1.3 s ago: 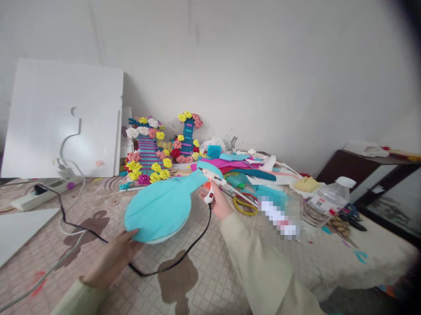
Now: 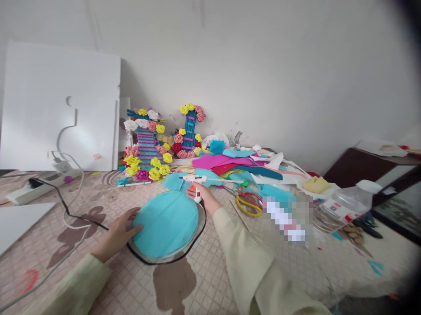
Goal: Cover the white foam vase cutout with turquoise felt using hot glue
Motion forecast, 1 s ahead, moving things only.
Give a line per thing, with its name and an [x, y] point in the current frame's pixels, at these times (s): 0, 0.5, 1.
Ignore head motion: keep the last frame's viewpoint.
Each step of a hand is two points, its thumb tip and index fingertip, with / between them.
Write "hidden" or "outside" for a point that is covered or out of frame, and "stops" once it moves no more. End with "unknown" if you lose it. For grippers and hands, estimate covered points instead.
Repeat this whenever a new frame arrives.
white hot glue gun with black cord: [195, 185] [193, 184] [226, 178]
left hand: [144, 225]/[141, 210] [144, 221]/[142, 207] [194, 191]/[197, 185]
right hand: [194, 182]/[193, 182] [192, 182]/[190, 182] [225, 179]/[220, 180]

